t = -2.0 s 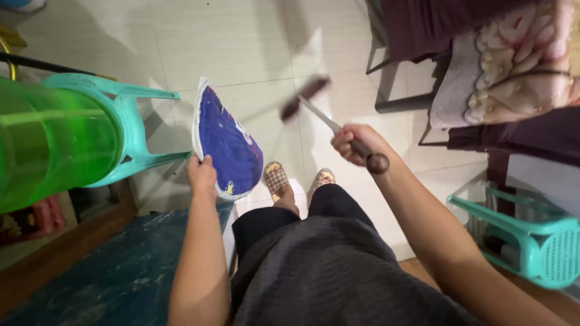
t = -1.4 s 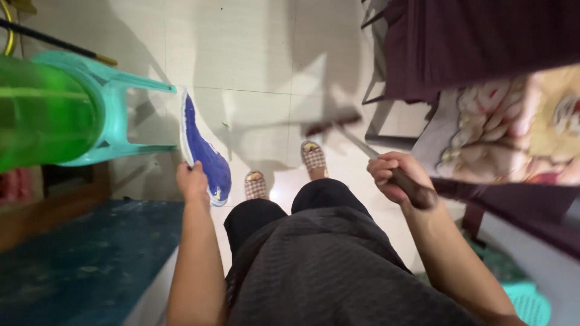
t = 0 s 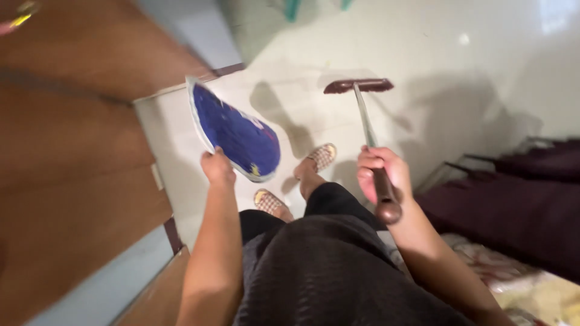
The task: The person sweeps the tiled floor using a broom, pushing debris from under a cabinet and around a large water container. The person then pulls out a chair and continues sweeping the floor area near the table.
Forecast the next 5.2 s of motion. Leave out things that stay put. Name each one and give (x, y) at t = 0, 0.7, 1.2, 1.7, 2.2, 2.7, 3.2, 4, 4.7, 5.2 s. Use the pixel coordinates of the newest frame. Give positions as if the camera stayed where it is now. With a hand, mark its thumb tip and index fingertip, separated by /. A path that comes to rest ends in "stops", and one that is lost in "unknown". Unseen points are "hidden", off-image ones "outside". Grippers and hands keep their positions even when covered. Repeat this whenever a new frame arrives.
broom with brown head and metal handle: (368, 131) (233, 194) (183, 223) (162, 234) (174, 188) (297, 116) (316, 103) (392, 67) outside outside
blue oval floor mat: (234, 133) (200, 221) (206, 224) (208, 211) stops
left hand: (219, 147)/(219, 147) (169, 248)/(167, 245) (215, 306)/(217, 303) (204, 278)/(197, 284) (228, 246)/(226, 248) (240, 186)/(236, 188) (266, 141)/(261, 145) (268, 101)/(262, 105) outside outside
right hand: (372, 149)/(367, 149) (254, 208)/(247, 207) (207, 234)/(206, 234) (195, 247)/(204, 247) (190, 183)/(188, 190) (331, 120)/(337, 126) (343, 122)/(337, 122) (416, 93)/(410, 100) outside (302, 17)/(303, 20)

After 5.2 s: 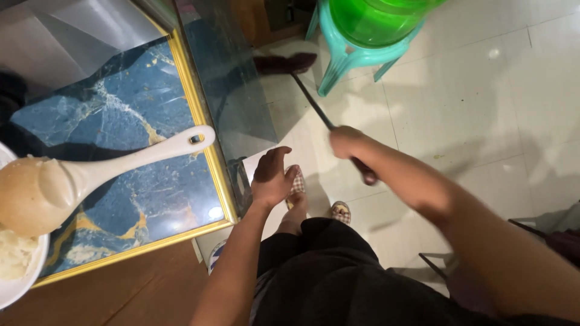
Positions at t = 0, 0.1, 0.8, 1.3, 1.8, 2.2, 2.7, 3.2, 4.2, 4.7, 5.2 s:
broom with brown head and metal handle: (322, 115) (337, 125) (309, 86) (329, 89) (337, 125) (341, 99) (332, 135) (376, 177) (324, 124) (368, 190) (406, 223)
left hand: (297, 168)/(288, 151) (294, 166)/(284, 149) (291, 161)/(275, 142) (291, 159)/(275, 141) (291, 158)/(275, 142) (291, 156)/(271, 139) (291, 160)/(274, 145) (289, 188)/(272, 173) (286, 208)/(267, 192) (324, 209)/(309, 190) (327, 231)/(312, 214)
right hand: (342, 148)/(342, 147) (363, 157)/(361, 156) (327, 111)/(326, 111) (355, 113)/(355, 112) (361, 157)/(360, 153) (369, 128)/(370, 126) (355, 167)/(356, 167) (413, 213)/(404, 202) (340, 136)/(337, 138) (396, 212)/(385, 207) (435, 259)/(423, 243)

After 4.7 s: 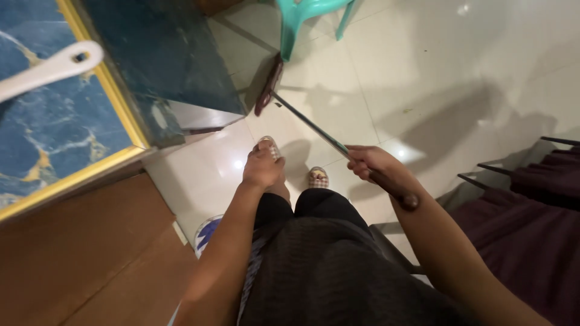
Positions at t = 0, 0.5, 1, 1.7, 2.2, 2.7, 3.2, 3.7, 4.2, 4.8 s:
broom with brown head and metal handle: (324, 135) (365, 162) (371, 151) (331, 178) (410, 154) (267, 241) (322, 208) (251, 262) (336, 209) (301, 182)
left hand: (283, 160)/(266, 143) (290, 183)/(274, 168) (294, 200)/(269, 190) (304, 209)/(284, 196) (295, 220)/(275, 208) (251, 248)/(233, 236) (215, 267)/(200, 253) (209, 275)/(194, 263) (216, 269)/(201, 254) (263, 206)/(247, 188)
right hand: (353, 153)/(344, 151) (393, 192)/(383, 180) (398, 168)/(397, 167) (356, 197)/(352, 192) (418, 184)/(416, 183) (294, 260)/(284, 249) (343, 229)/(344, 226) (285, 289)/(279, 268) (357, 233)/(356, 218) (331, 210)/(324, 192)

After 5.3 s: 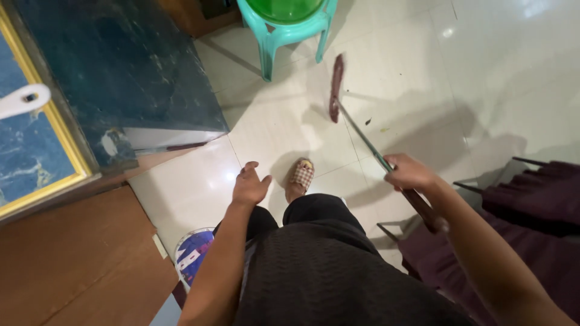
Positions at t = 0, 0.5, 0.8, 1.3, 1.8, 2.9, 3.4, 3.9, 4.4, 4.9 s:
broom with brown head and metal handle: (372, 148) (280, 122) (240, 74) (223, 61) (234, 58) (231, 57) (246, 87) (294, 117) (341, 143) (397, 125)
left hand: (270, 177)/(254, 163) (253, 153)/(235, 140) (237, 135)/(221, 122) (229, 124)/(218, 114) (236, 129)/(223, 122) (241, 137)/(228, 125) (242, 134)/(228, 124) (257, 143)/(243, 133) (279, 153)/(266, 141) (285, 134)/(268, 122)
right hand: (389, 177)/(383, 159) (312, 144)/(299, 135) (262, 88)/(258, 86) (245, 83)/(241, 86) (257, 82)/(252, 84) (253, 75)/(259, 81) (266, 120)/(265, 108) (321, 138)/(318, 138) (371, 168)/(364, 153) (422, 168)/(413, 152)

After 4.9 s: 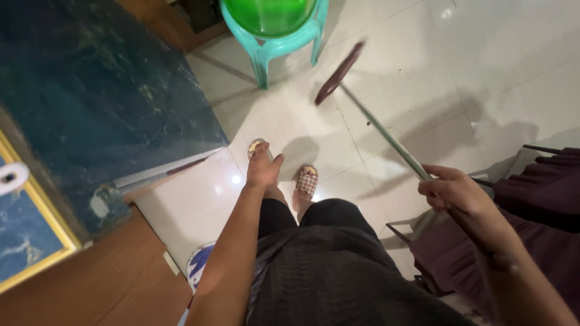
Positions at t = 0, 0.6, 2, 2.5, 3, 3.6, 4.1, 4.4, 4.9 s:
broom with brown head and metal handle: (397, 145) (355, 39) (332, 56) (332, 61) (360, 74) (342, 24) outside outside outside
teal plastic stool: (279, 42) (279, 42) (263, 86) (257, 82) (250, 55) stops
green water jug with pump: (270, 14) (270, 14) (185, 15) (166, 19) outside stops
left hand: (282, 156)/(264, 143) (260, 80)/(242, 77) (211, 84)/(212, 85) (197, 82)/(200, 82) (277, 116)/(263, 112) (303, 42)/(294, 33) (281, 13)/(271, 10) (295, 16)/(276, 7) (298, 5)/(278, 3)
right hand: (427, 191)/(416, 171) (343, 73)/(348, 64) (328, 94)/(334, 81) (327, 98)/(332, 86) (368, 114)/(369, 105) (360, 48)/(351, 49) outside outside outside

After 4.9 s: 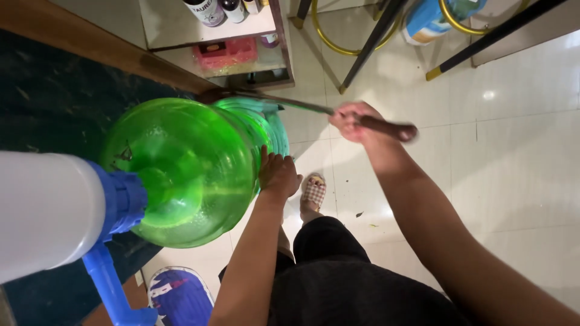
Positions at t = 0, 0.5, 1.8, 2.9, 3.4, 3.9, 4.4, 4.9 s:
broom with brown head and metal handle: (308, 107) (327, 148) (390, 168) (354, 160) (383, 175) (342, 118) (346, 124) (377, 155)
right hand: (345, 106)/(338, 114) (364, 191)/(356, 180) (422, 207)/(417, 187) (377, 197)/(377, 191) (417, 206)/(411, 183) (379, 135)/(378, 132) (373, 133)/(378, 137) (415, 178)/(395, 154)

